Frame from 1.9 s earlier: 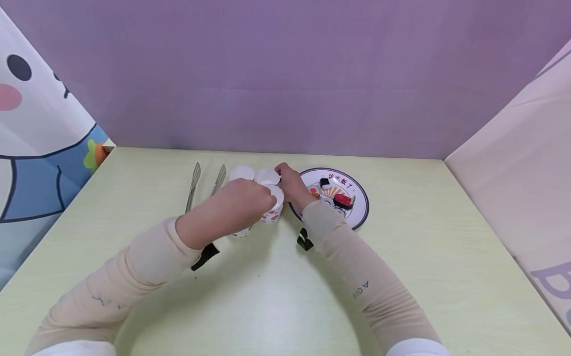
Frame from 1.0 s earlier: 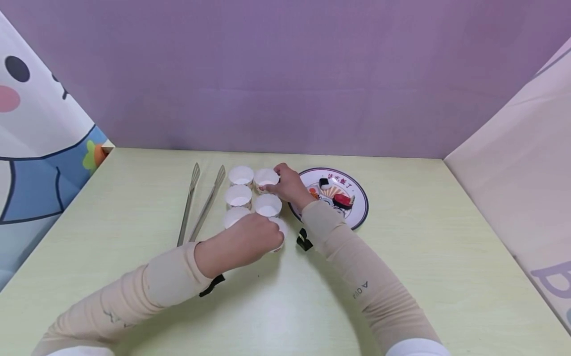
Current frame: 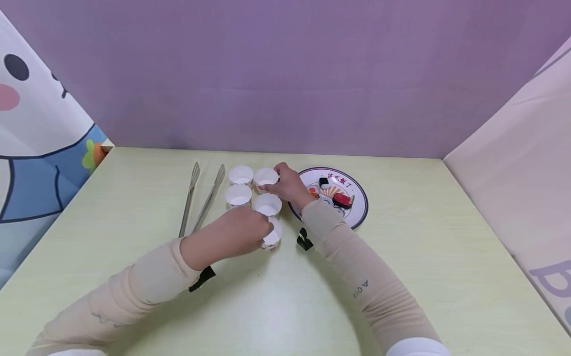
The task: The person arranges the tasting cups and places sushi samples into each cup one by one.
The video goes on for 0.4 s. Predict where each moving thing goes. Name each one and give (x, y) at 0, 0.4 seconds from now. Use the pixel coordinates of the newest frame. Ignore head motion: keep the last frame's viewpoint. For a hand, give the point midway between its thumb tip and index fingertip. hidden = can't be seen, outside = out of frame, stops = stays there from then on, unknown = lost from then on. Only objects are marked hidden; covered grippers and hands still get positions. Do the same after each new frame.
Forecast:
left hand: (256, 237) (247, 225)

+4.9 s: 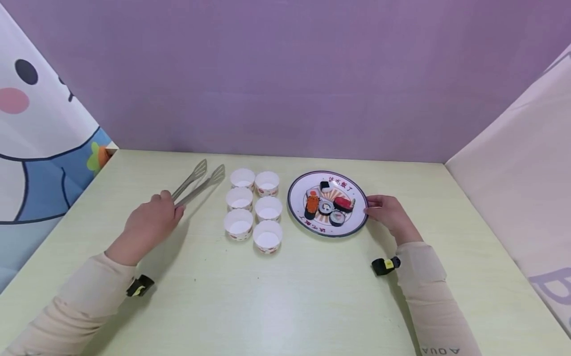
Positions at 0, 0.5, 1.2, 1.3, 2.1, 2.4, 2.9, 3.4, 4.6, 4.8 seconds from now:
metal tongs: (185, 193) (186, 189) (225, 192) (231, 195) (263, 213) (270, 216) (277, 219) stops
left hand: (170, 210) (173, 205) (210, 208) (215, 211) (246, 227) (253, 232) (258, 237) (260, 237) (260, 233) (260, 232)

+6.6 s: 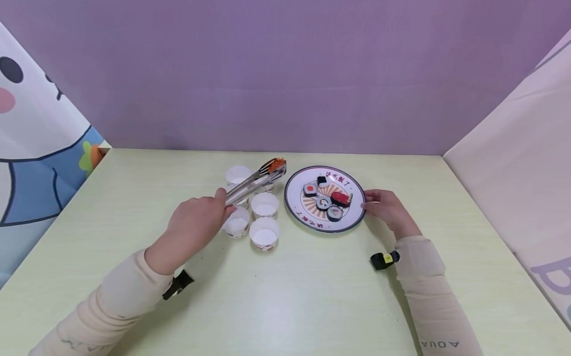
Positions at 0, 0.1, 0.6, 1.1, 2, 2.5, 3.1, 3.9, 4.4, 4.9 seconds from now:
metal tongs: (240, 192) (238, 192) (230, 192) (230, 193) (230, 193) (231, 191) (231, 189) (231, 187) stops
orange roe sushi: (277, 166) (274, 166) (265, 168) (264, 170) (264, 170) (265, 171) (265, 172) (265, 172) (264, 177) (264, 177)
left hand: (222, 211) (220, 212) (213, 211) (213, 212) (213, 211) (213, 207) (214, 206) (215, 201) stops

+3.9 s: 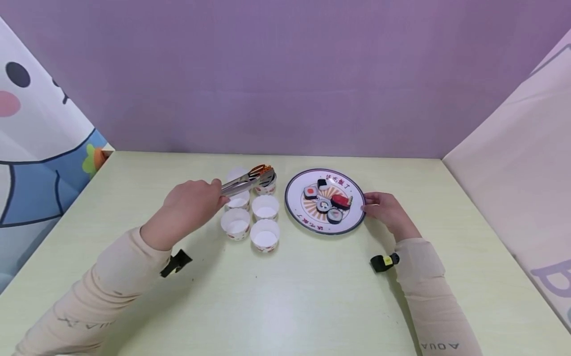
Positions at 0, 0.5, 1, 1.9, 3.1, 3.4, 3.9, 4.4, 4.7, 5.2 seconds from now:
metal tongs: (232, 188) (232, 187) (231, 184) (257, 189) (274, 199) (276, 200) (279, 201) (278, 201) (274, 198) (267, 193)
maki roll with pink centre: (310, 193) (310, 193) (310, 193) (310, 193) (310, 193) (310, 193) (310, 191) (310, 191) (307, 187) (301, 179)
left hand: (216, 201) (216, 200) (216, 198) (241, 202) (262, 203) (263, 204) (266, 210) (266, 210) (263, 207) (255, 203)

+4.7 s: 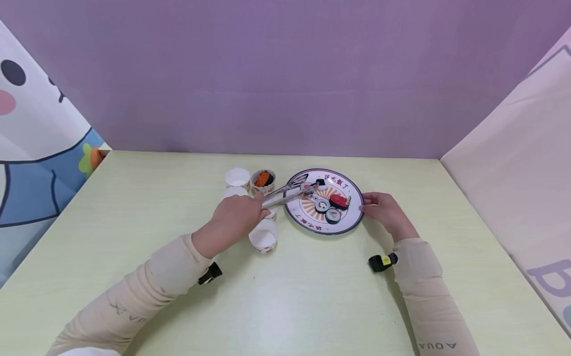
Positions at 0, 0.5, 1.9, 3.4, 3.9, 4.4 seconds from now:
metal tongs: (273, 198) (266, 193) (226, 186) (204, 190) (205, 190) (209, 189)
maki roll with pink centre: (305, 187) (300, 179) (260, 166) (239, 179) stops
left hand: (262, 207) (254, 203) (210, 202) (188, 208) (189, 207) (194, 205)

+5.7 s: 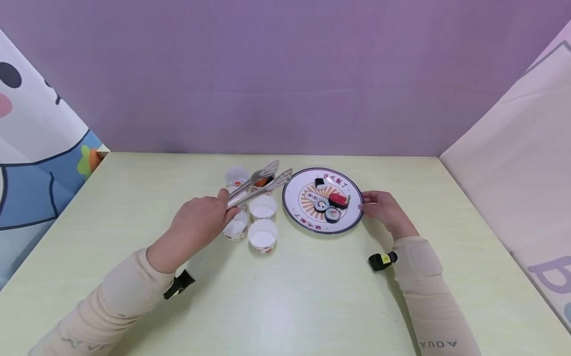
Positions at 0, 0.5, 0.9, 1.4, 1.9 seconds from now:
metal tongs: (244, 194) (259, 203) (271, 209) (278, 213) (282, 214)
left hand: (226, 211) (242, 217) (255, 223) (263, 226) (269, 224)

